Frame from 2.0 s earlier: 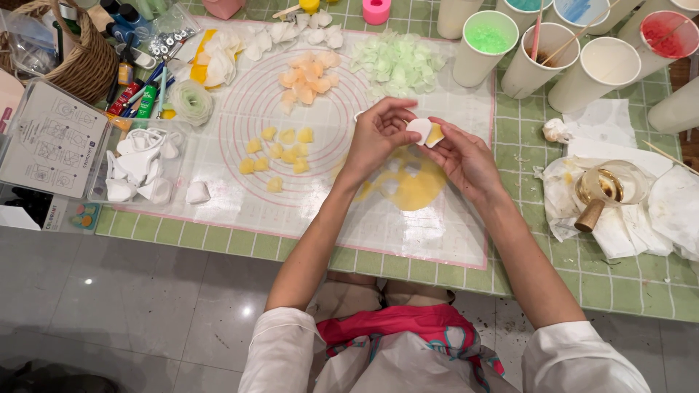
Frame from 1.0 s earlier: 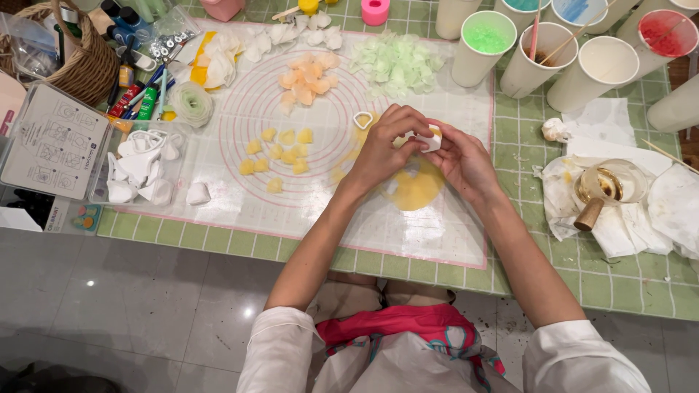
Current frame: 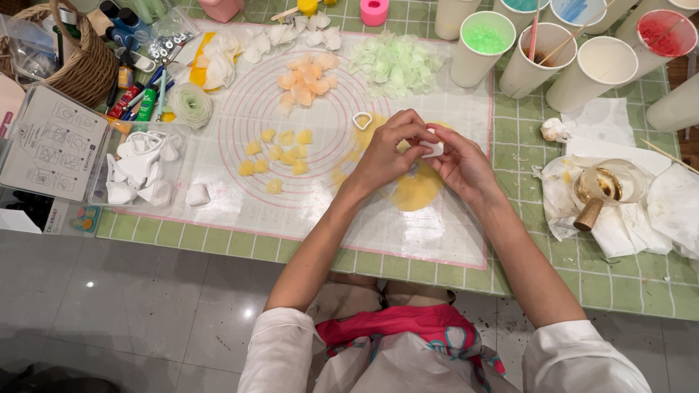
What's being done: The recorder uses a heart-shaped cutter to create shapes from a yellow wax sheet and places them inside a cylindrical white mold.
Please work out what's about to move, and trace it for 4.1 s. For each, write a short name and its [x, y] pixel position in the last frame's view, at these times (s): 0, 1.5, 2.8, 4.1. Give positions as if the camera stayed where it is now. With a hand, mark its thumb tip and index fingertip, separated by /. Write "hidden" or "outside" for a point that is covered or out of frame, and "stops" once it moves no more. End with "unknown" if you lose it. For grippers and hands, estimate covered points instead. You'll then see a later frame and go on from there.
left hand: [427, 150]/[433, 142] [431, 149]/[437, 137] [435, 136]/[440, 122] [435, 137]/[437, 124]

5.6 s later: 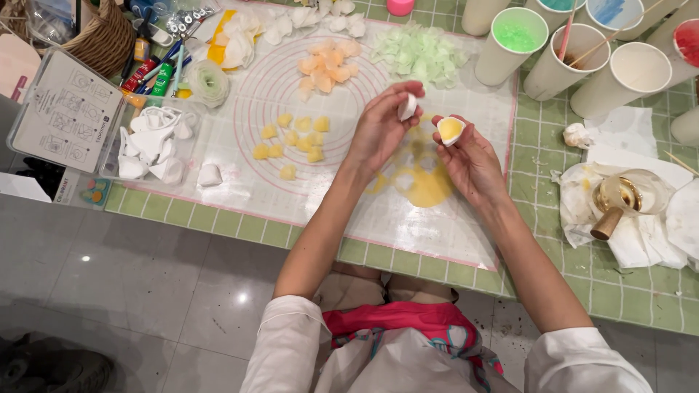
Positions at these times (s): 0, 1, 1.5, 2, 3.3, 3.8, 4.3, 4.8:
white heart-shaped cutter: [381, 110] [381, 110] [381, 110] [381, 110] [381, 110] [381, 110] [388, 105] [448, 166]
white petal mold top half: [407, 107] [406, 120] [407, 124] [413, 127] [345, 110] [324, 95] [369, 110] hidden
white petal mold bottom half: [450, 130] [464, 148] hidden hidden [484, 153] [513, 138] [541, 125] hidden
yellow wax petal: [450, 129] [439, 119] [448, 121] [451, 118] [375, 114] [335, 111] stops
left hand: [402, 95]/[417, 85] [433, 118]/[433, 119] [438, 121]/[434, 126] [442, 124]/[437, 126] [368, 110]/[362, 107] [336, 101]/[327, 89] [387, 120]/[382, 99] [448, 180]/[444, 159]
right hand: [474, 124]/[449, 117] [439, 144]/[448, 124] [449, 135]/[451, 128] [455, 131]/[462, 121] [455, 134]/[461, 121] [518, 105]/[506, 112] [521, 100]/[518, 100] [461, 177]/[462, 157]

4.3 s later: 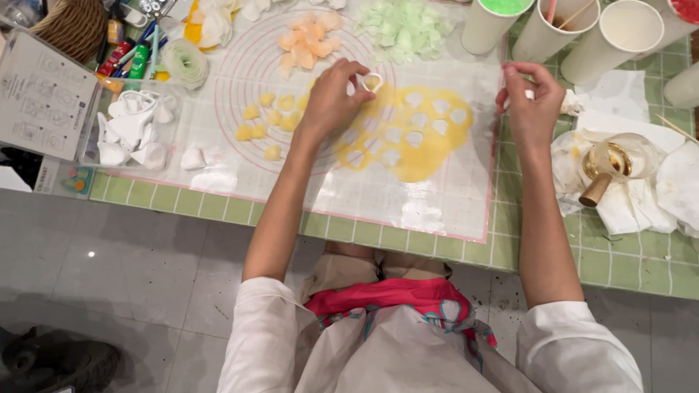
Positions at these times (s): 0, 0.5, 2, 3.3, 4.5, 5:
white heart-shaped cutter: [371, 82] [435, 143] [442, 148] stops
white petal mold bottom half: [529, 95] hidden hidden [480, 159] hidden [507, 129]
left hand: [371, 97]/[364, 75] [435, 157]/[430, 135] [440, 154]/[437, 144] [434, 161]/[441, 140] stops
right hand: [508, 70]/[505, 70] [448, 153]/[448, 133] [443, 159]/[451, 145] [447, 171]/[457, 144] [465, 146]/[458, 138] [483, 127]/[495, 124]

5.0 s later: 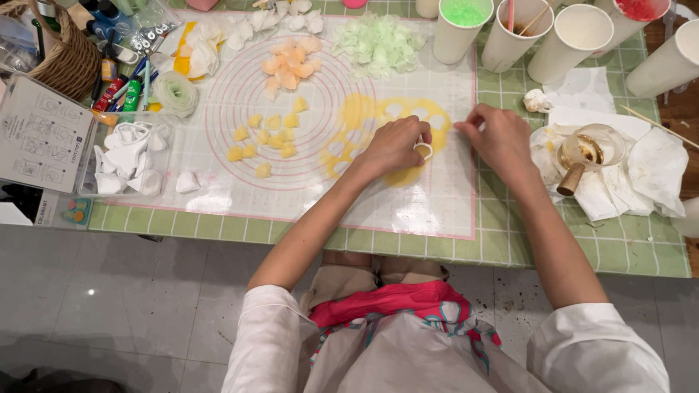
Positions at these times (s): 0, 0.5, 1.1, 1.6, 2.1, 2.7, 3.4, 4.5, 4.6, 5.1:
white heart-shaped cutter: [423, 151] [420, 152] [421, 150] [423, 150] [422, 150] [423, 150] [413, 110] [398, 124] stops
white petal mold top half: hidden hidden hidden hidden hidden hidden [395, 108] [373, 117] stops
white petal mold bottom half: [482, 127] hidden hidden hidden [452, 156] [465, 158] hidden [433, 133] stops
yellow wax petal: hidden hidden hidden hidden hidden [423, 150] [413, 113] [397, 124] stops
left hand: [419, 164]/[425, 142] [414, 161]/[421, 144] [420, 157]/[418, 142] [423, 156]/[423, 132] [414, 159]/[421, 137] [418, 162]/[423, 141] [423, 121]/[418, 104] [402, 122]/[397, 116] stops
right hand: [459, 127]/[471, 124] [433, 162]/[430, 146] [427, 159]/[427, 150] [429, 158]/[427, 152] [429, 159]/[428, 150] [440, 160]/[441, 147] [437, 158]/[437, 131] [404, 133]/[403, 112] [404, 134]/[403, 112] [403, 139]/[400, 116]

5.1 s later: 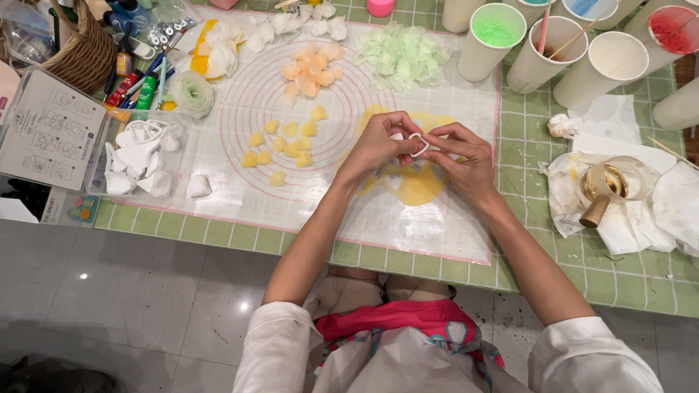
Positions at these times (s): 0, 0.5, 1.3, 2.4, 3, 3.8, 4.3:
white heart-shaped cutter: [417, 144] [414, 140] hidden [362, 126] stops
white petal mold top half: [396, 136] [393, 131] hidden [340, 121] stops
white petal mold bottom half: [454, 156] [457, 152] [448, 162] [432, 145] [433, 145] [430, 147] [437, 137]
yellow wax petal: [417, 144] [422, 139] [433, 132] [432, 143] [433, 143] [430, 147] [438, 136]
left hand: [421, 142]/[418, 137] [416, 135]/[421, 134] [371, 114]/[365, 106] [422, 137]/[422, 135] [427, 141]/[426, 134] [427, 139]/[421, 130] [341, 138]/[348, 109]
right hand: [424, 156]/[424, 134] [429, 146]/[424, 140] [442, 136]/[431, 140] [449, 133]/[423, 132] [439, 148]/[425, 131] [446, 138]/[426, 134] [460, 126]/[432, 125]

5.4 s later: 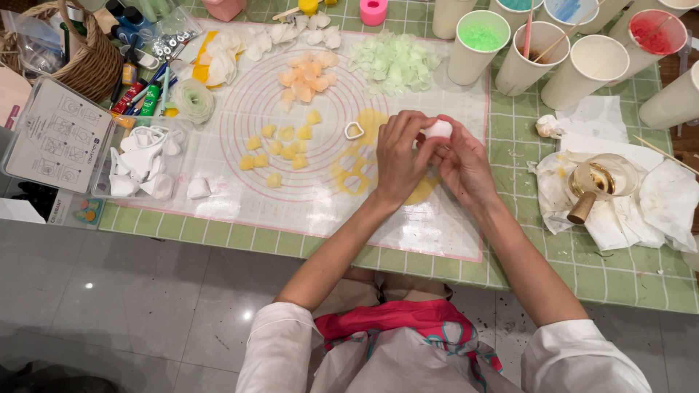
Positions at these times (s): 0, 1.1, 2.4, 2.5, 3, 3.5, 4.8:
white petal mold top half: [438, 130] [443, 138] [442, 142] [442, 141] [434, 129] [420, 128] [390, 136]
white petal mold bottom half: [437, 134] [443, 142] [445, 146] [445, 145] [437, 133] [440, 137] [445, 162]
yellow wax petal: hidden hidden hidden hidden hidden [439, 136] [420, 132]
left hand: [440, 138]/[433, 125] [445, 143]/[448, 127] [438, 149]/[441, 124] [438, 149]/[442, 125] [432, 129]/[423, 92] [413, 126]/[421, 115] [415, 129]/[407, 134]
right hand: [461, 129]/[438, 117] [454, 142]/[442, 133] [465, 135]/[440, 133] [462, 135]/[441, 130] [464, 129]/[434, 114] [451, 138]/[439, 116] [422, 148]/[424, 143]

